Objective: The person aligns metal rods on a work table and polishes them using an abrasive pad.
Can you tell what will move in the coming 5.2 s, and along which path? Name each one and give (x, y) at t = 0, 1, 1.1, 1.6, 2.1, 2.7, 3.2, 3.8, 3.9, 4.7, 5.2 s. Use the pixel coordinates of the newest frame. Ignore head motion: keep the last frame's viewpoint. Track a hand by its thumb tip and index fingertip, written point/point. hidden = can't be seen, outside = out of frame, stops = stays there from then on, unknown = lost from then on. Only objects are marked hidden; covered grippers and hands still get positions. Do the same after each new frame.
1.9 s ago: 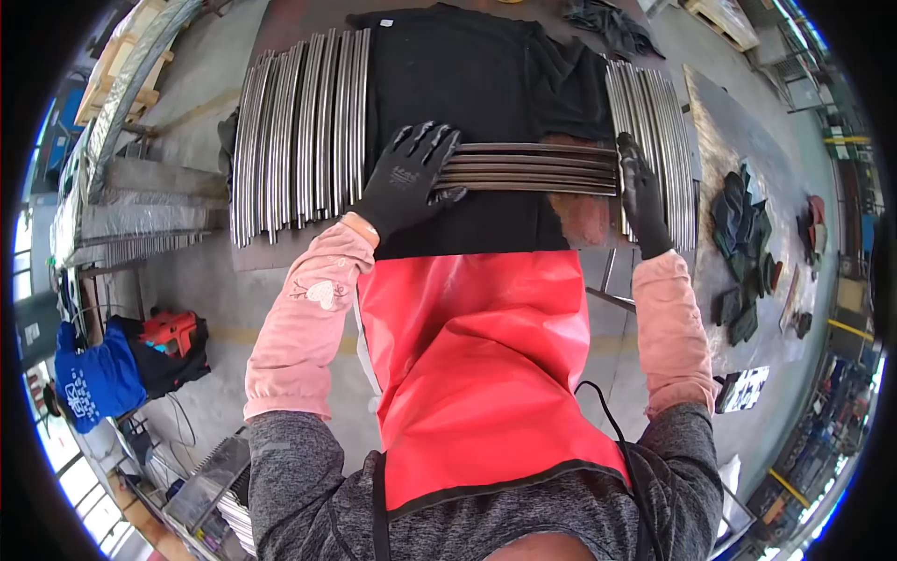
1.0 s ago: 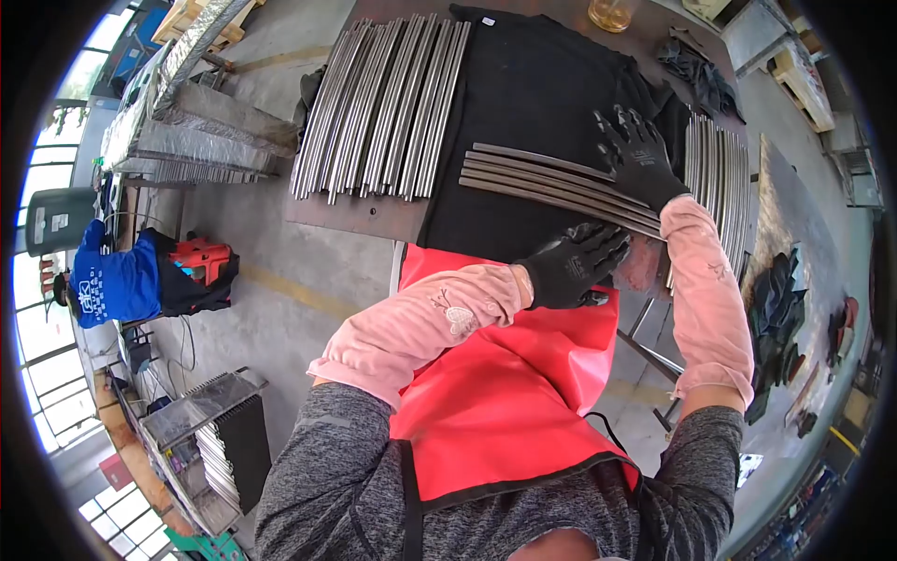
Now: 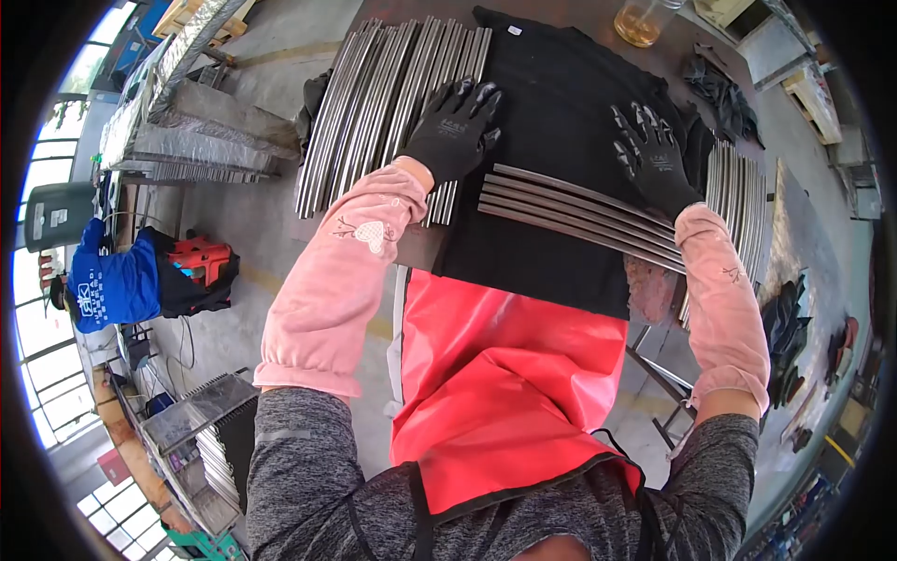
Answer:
bunch of five metal rods: (591, 212) (591, 212) (591, 212) (591, 212) (590, 214) (596, 216) (586, 211) (575, 228) stops
left hand: (496, 132)/(501, 97) (485, 67)/(488, 37) (476, 66)/(482, 38) (468, 101)/(480, 73) (563, 221)/(579, 168) (557, 237)/(574, 186) (561, 222)/(578, 176) (648, 125)/(656, 88) (633, 112)/(635, 76) (669, 139)/(681, 106) (719, 232)/(728, 190)
right hand: (617, 147)/(614, 112) (623, 145)/(619, 111) (620, 146)/(616, 114) (618, 144)/(614, 112) (645, 227)/(661, 187) (732, 292)/(750, 267) (677, 269)/(695, 240) (679, 191)/(699, 163) (686, 197)/(704, 169) (696, 205)/(720, 174) (763, 253)/(764, 256)

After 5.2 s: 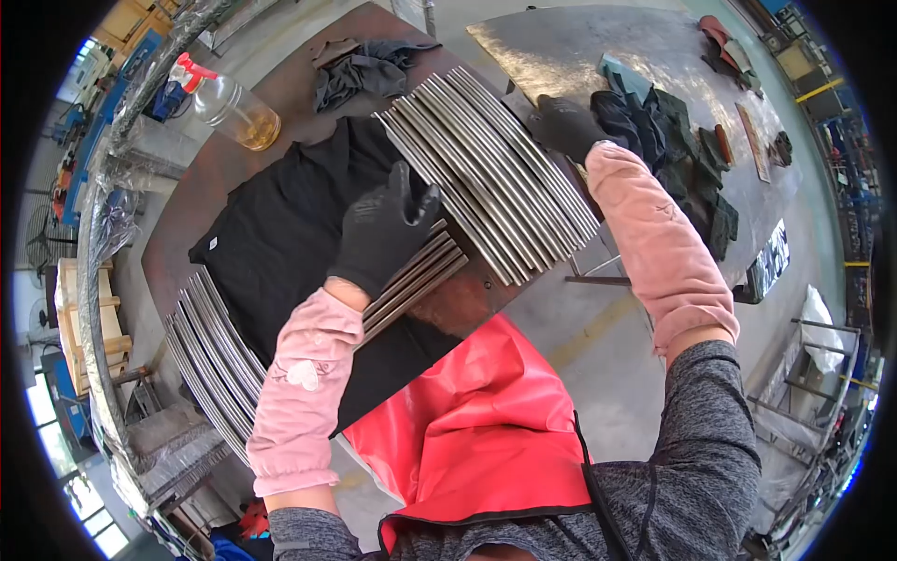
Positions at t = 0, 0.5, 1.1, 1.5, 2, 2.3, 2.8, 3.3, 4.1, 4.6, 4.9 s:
flat grey metal bar: (540, 125) (553, 142) (554, 145) (543, 131) (540, 126) (542, 124) (544, 126) (542, 124) (547, 125) (552, 127) (557, 134)
left hand: (433, 200)/(401, 159) (475, 201)/(430, 161) (477, 200)/(435, 164) (475, 199)/(436, 165) (477, 200)/(436, 163) (471, 201)/(432, 168) (468, 193)/(440, 169) (456, 193)/(438, 172) (461, 201)/(447, 173) (466, 203)/(452, 170) (466, 213)/(450, 173)
right hand: (531, 119)/(542, 115) (536, 129)/(543, 125) (536, 138)/(543, 126) (533, 138)/(537, 121) (531, 132)/(536, 120) (537, 134)/(537, 122) (543, 130)/(549, 127) (542, 130)/(551, 126) (546, 119)/(552, 113) (548, 113)/(553, 114) (552, 119)/(547, 117)

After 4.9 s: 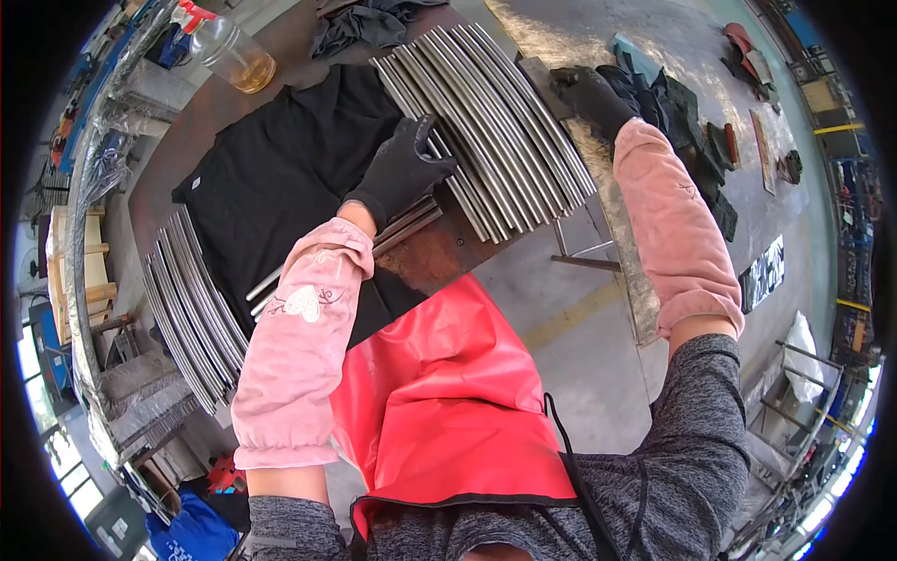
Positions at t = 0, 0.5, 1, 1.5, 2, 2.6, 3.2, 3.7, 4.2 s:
left hand: (447, 165)/(436, 124) (447, 173)/(426, 119) (442, 182)/(428, 121) (437, 182)/(425, 124) (441, 180)/(427, 123) (442, 185)/(430, 123) (449, 191)/(439, 132) (451, 198)/(441, 130) (396, 160)/(387, 110)
right hand: (552, 85)/(547, 83) (538, 96)/(551, 85) (539, 92)/(551, 77) (539, 90)/(546, 84) (549, 99)/(560, 84) (551, 94)/(557, 93) (471, 124)/(468, 81) (507, 108)/(510, 75) (512, 111)/(507, 78)

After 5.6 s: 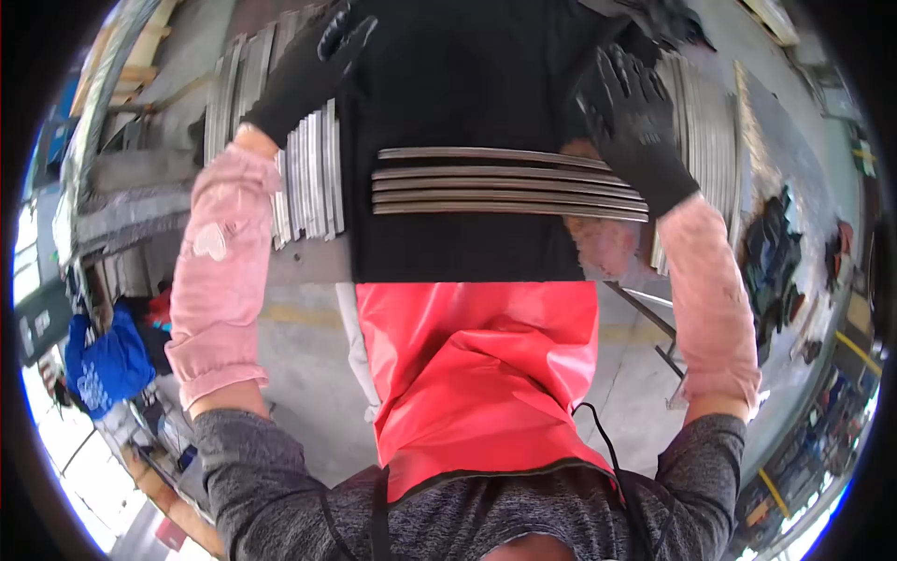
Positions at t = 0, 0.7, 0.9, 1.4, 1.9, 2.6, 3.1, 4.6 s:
bunch of five metal rods: (512, 182) (502, 161) (544, 175) (531, 164) (508, 156) (501, 144) (488, 137) (471, 149)
left hand: (361, 40)/(354, 9) (361, 129)/(354, 96) (461, 161)/(462, 108) (447, 168)/(441, 120) (428, 186)/(405, 139) (490, 302)/(495, 260) (485, 281)/(476, 234) (381, 171)/(375, 130)
right hand: (582, 106)/(593, 58) (478, 179)/(479, 124) (493, 190)/(508, 132) (664, 193)/(675, 160) (622, 170)/(628, 138) (593, 169)/(604, 138) (587, 167)/(601, 134) (798, 350)/(797, 348)

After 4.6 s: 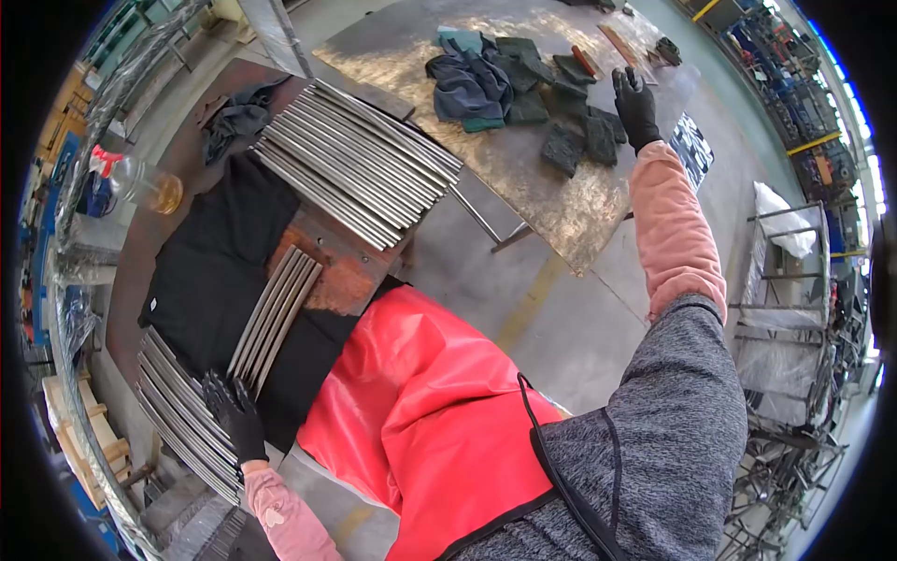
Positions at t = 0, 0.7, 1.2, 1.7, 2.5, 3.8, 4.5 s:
bunch of five metal rods: (273, 320) (271, 323) (272, 321) (273, 321) (255, 353) (258, 348) (258, 338)
green abrasive pad: (527, 107) (523, 101) (520, 98) (489, 83) (277, 300) (265, 319) (292, 279)
left hand: (238, 387)/(214, 374) (241, 380)/(217, 370) (240, 379)/(216, 369) (239, 374)/(216, 366) (255, 373)/(221, 361) (242, 360)/(213, 348) (234, 359)/(208, 347)
right hand: (612, 75)/(615, 76) (503, 129)/(480, 97) (533, 96)/(521, 76) (518, 110)/(491, 107) (263, 333)/(236, 306) (252, 347)/(234, 332) (272, 314)/(248, 297)

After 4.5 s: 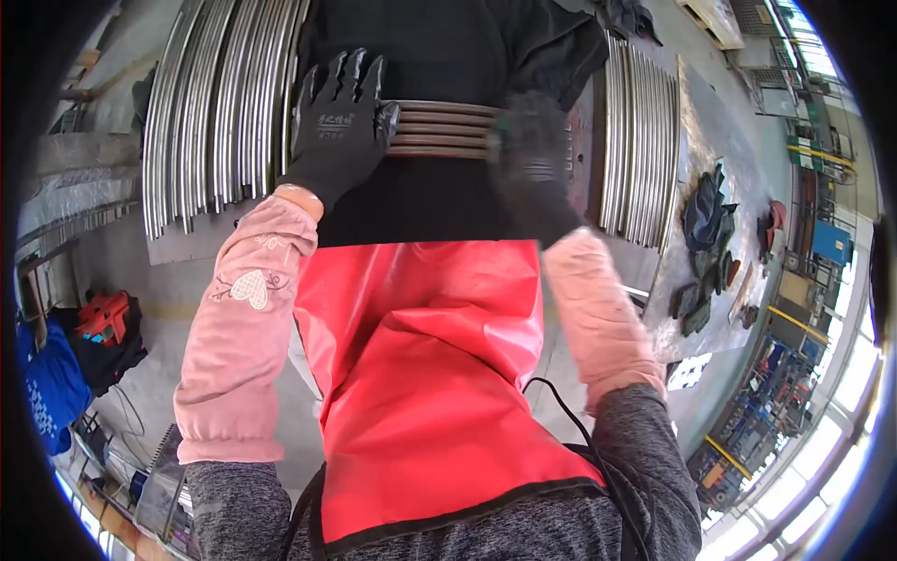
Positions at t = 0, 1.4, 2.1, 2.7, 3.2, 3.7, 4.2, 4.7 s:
bunch of five metal rods: (442, 129) (484, 111) (476, 111) (451, 105) (445, 102) (465, 101) (474, 102) (445, 96)
green abrasive pad: (513, 133) hidden hidden (492, 103) (551, 103) (429, 92) (453, 90) (476, 88)
black T-shirt: (435, 73) (457, 58) (439, 45) stops
left hand: (382, 105)/(376, 59) (561, 62)/(596, 57) (419, 59)/(436, 16) (393, 90)/(395, 39) (384, 85)/(385, 38) (378, 80)/(384, 36) (365, 81)/(381, 34) (356, 78)/(354, 34)
right hand: (490, 138)/(504, 102) (424, 107)/(448, 64) (419, 113)/(445, 66) (472, 108)/(488, 69) (519, 106)/(532, 75) (430, 104)/(442, 66) (390, 107)/(412, 55) (461, 88)/(481, 54)

